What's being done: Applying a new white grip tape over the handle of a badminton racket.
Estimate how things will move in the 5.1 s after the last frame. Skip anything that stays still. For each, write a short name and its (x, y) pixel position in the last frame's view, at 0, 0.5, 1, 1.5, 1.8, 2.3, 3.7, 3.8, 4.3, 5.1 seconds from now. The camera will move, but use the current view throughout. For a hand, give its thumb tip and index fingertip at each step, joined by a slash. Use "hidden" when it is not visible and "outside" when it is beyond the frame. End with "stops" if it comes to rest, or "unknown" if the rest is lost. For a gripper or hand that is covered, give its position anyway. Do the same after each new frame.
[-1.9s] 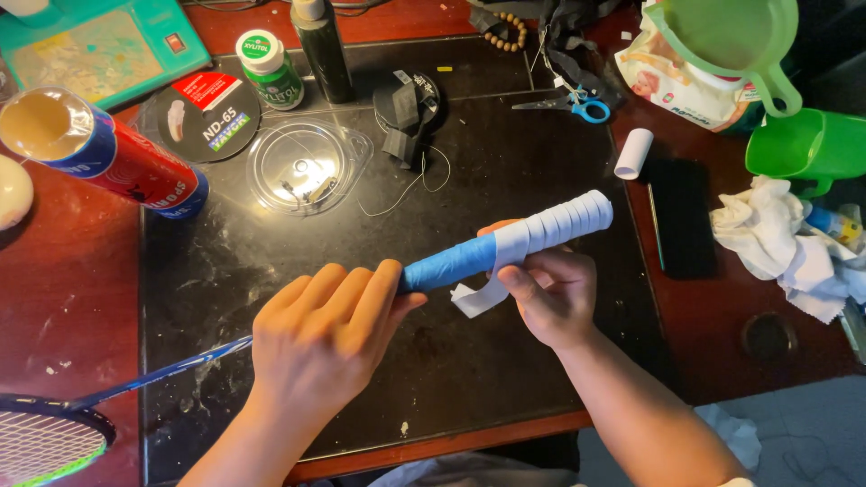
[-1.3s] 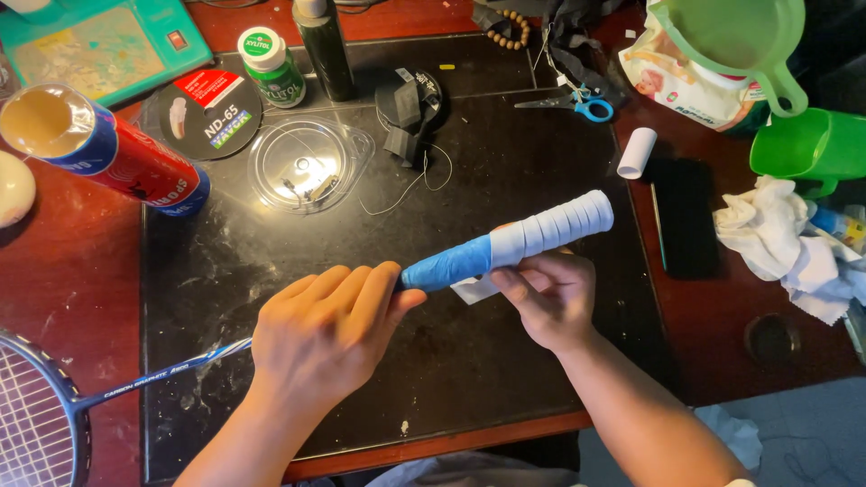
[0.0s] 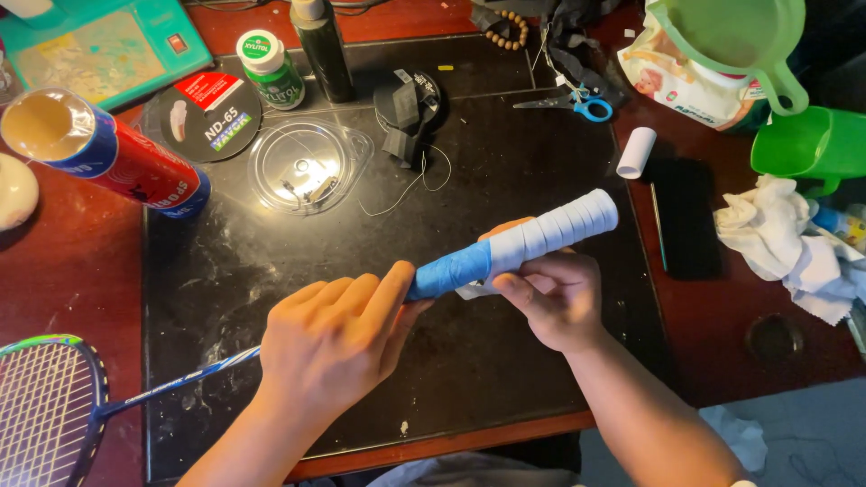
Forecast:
blue and green badminton racket: (233, 360) (238, 359) (230, 361) (237, 339) (234, 336) (230, 335) (234, 342) (233, 350) (248, 354) (244, 333)
left hand: (418, 304)/(403, 267) (427, 312)/(404, 274) (423, 311)/(399, 267) (425, 293)/(403, 259) (427, 291)/(402, 264) (422, 294)/(413, 247) (430, 298)/(416, 253) (429, 300)/(416, 258) (429, 291)/(418, 265) (421, 291)/(413, 249)
right hand: (502, 287)/(497, 275) (499, 287)/(492, 268) (492, 279)/(485, 257) (499, 284)/(491, 264) (499, 284)/(491, 266) (495, 272)/(486, 244) (512, 289)/(503, 259) (506, 284)/(499, 258) (508, 278)/(498, 253) (503, 272)/(494, 251)

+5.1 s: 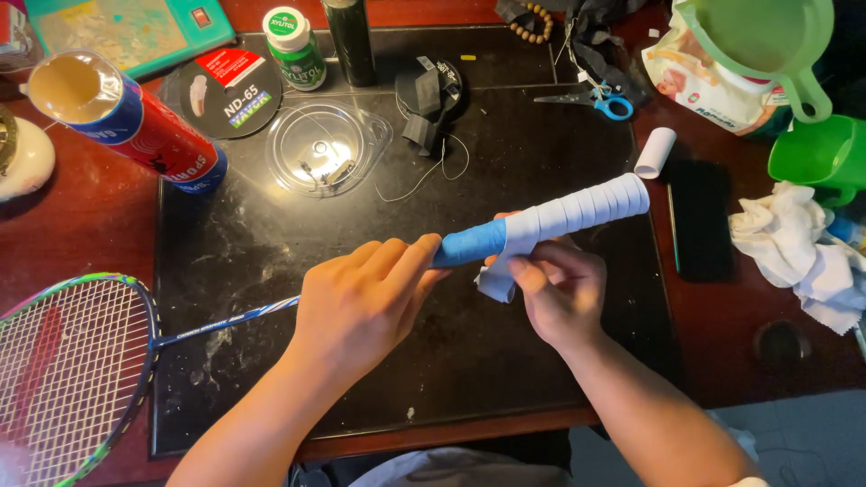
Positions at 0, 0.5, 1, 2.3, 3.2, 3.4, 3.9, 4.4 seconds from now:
white grip tape: (553, 219) (547, 224) (551, 233) (544, 232) (559, 242) stops
left hand: (437, 280)/(432, 236) (436, 274)/(428, 235) (444, 274)/(427, 243) (428, 280)/(428, 236) (444, 283)/(432, 239) (446, 287)/(431, 245) (451, 285)/(425, 247) (446, 283)/(423, 252)
right hand: (516, 266)/(509, 244) (515, 274)/(512, 281) (515, 274)/(504, 253) (517, 270)/(509, 267) (519, 276)/(512, 247) (520, 269)/(513, 253) (513, 274)/(507, 255) (511, 284)/(510, 280)

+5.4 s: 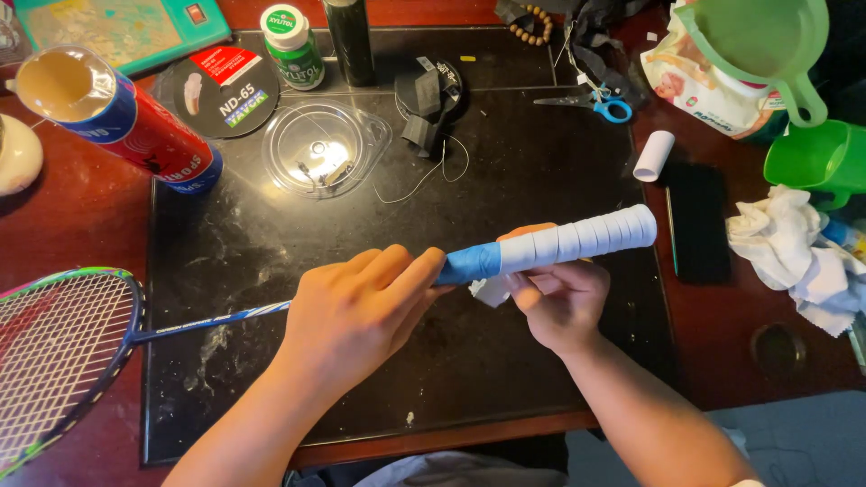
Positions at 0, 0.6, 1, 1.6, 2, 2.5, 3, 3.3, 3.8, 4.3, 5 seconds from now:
blue and green badminton racket: (253, 313) (246, 329) (237, 336) (242, 323) (247, 322) (243, 318) (249, 315) (251, 321) (241, 334) (245, 340) (247, 321)
white grip tape: (556, 245) (566, 240) (541, 230) (535, 233) (537, 229) (533, 230) (544, 246) (550, 244) (550, 229) (550, 243) (563, 236)
left hand: (436, 294)/(432, 254) (449, 297)/(436, 246) (444, 287)/(448, 230) (429, 285)/(437, 238) (432, 284)/(432, 233) (437, 280)/(428, 237) (442, 288)/(444, 240) (438, 289)/(449, 238) (439, 288)/(428, 235) (444, 301)/(422, 257) (426, 290)/(429, 246)
right hand: (509, 273)/(509, 254) (522, 282)/(524, 266) (513, 278)/(512, 272) (502, 272)/(502, 273) (494, 281)/(499, 280) (502, 292)/(505, 294) (545, 307)/(539, 316) (577, 303)/(562, 320) (511, 290)/(512, 286) (499, 277)/(503, 255) (508, 278)/(515, 266)

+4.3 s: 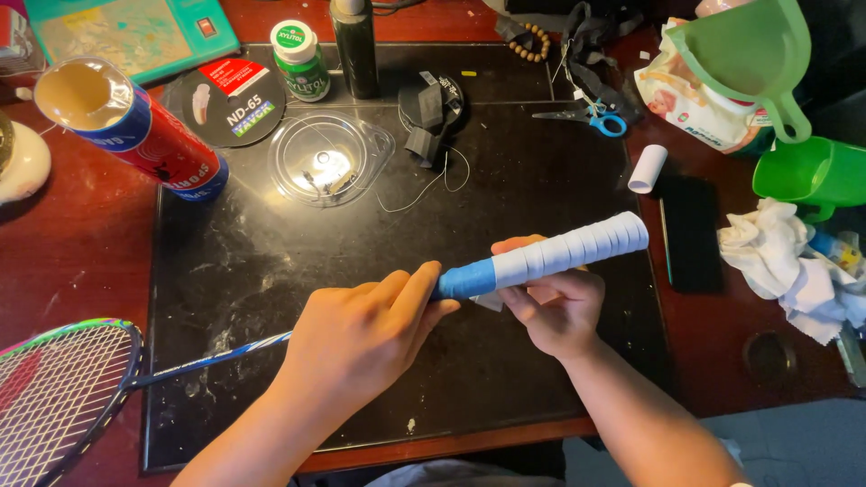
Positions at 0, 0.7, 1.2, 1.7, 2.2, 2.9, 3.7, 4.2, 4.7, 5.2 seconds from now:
blue and green badminton racket: (254, 346) (259, 327) (265, 340) (270, 340) (270, 339) (266, 340) (267, 343) (264, 355) (274, 334) (287, 301)
left hand: (449, 310)/(429, 267) (432, 299)/(437, 257) (450, 304)/(436, 255) (452, 305)/(442, 259) (448, 310)/(453, 265) (451, 315)/(446, 257) (444, 317)/(445, 264) (456, 315)/(443, 269) (466, 299)/(463, 244) (461, 284)/(466, 247)
right hand: (501, 288)/(505, 266) (510, 288)/(516, 277) (512, 287)/(512, 265) (508, 289)/(506, 267) (511, 295)/(508, 285) (508, 306)/(503, 287) (503, 290)/(512, 280) (519, 300)/(515, 293) (520, 282)/(518, 288) (523, 277)/(518, 280)

